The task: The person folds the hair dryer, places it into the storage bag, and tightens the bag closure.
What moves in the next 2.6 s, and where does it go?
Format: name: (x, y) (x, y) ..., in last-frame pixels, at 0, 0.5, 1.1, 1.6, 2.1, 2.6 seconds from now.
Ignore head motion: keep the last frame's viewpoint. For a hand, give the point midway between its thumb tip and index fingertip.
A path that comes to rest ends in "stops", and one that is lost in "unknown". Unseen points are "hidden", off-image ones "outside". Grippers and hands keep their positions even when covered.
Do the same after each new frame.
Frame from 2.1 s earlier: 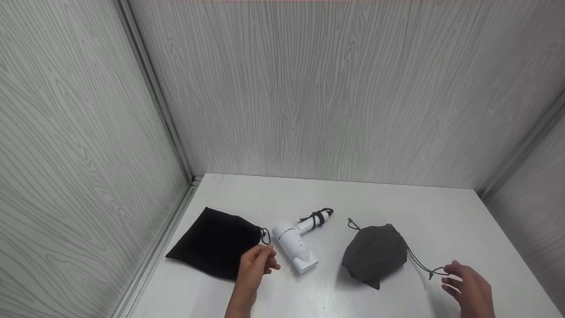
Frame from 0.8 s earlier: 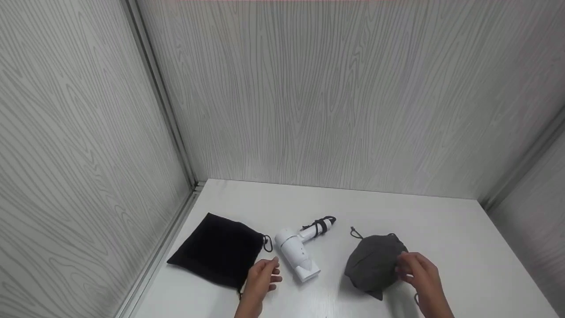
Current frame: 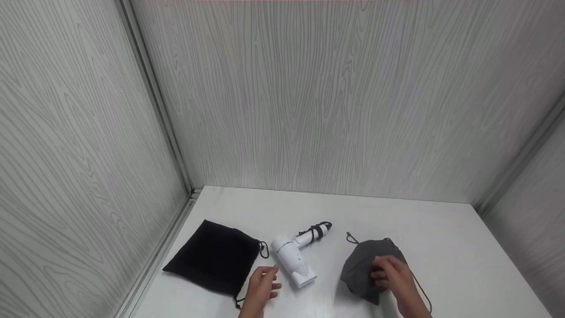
right hand: (370, 254) (364, 251) (359, 249) (352, 242) (346, 234) (341, 230)

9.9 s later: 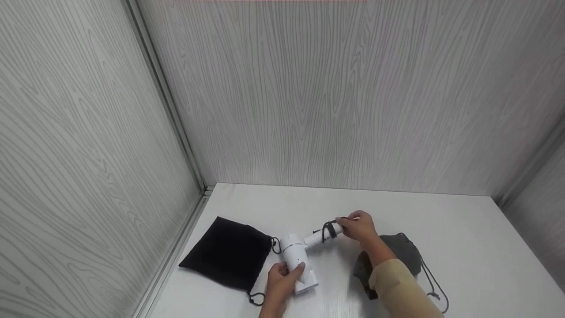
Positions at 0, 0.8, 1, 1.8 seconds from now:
white folding hair dryer: (303, 253) (305, 255) (308, 256) (315, 257)
right hand: (337, 216) (344, 241) (348, 253) (350, 268)

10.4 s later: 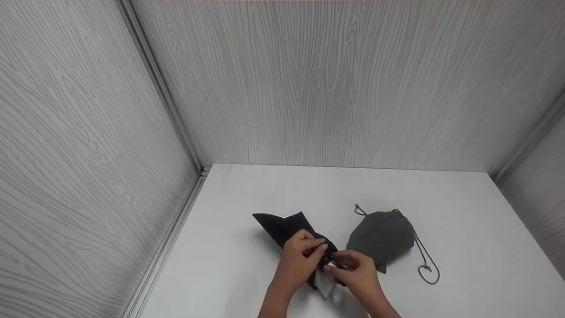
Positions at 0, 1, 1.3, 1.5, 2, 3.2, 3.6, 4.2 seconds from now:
black drawstring bag: (296, 238) (295, 239) (300, 239) (298, 238) (298, 238) (307, 235) stops
left hand: (322, 240) (321, 232) (332, 238) (331, 235) (323, 230) (345, 244) (339, 237) (323, 226)
right hand: (324, 256) (331, 255) (330, 254) (329, 251) (332, 254) (333, 247) (334, 242) (331, 250)

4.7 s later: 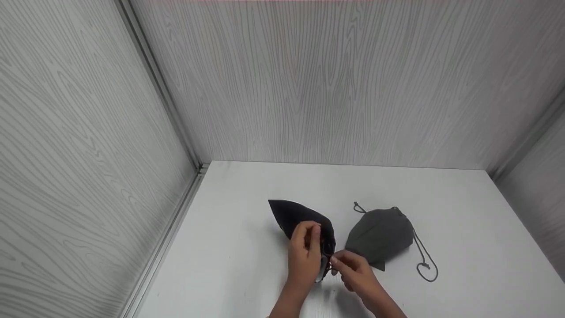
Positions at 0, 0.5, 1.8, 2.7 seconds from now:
white folding hair dryer: hidden (318, 267) (317, 238) (322, 242)
black drawstring bag: hidden (302, 232) (318, 242) (316, 244)

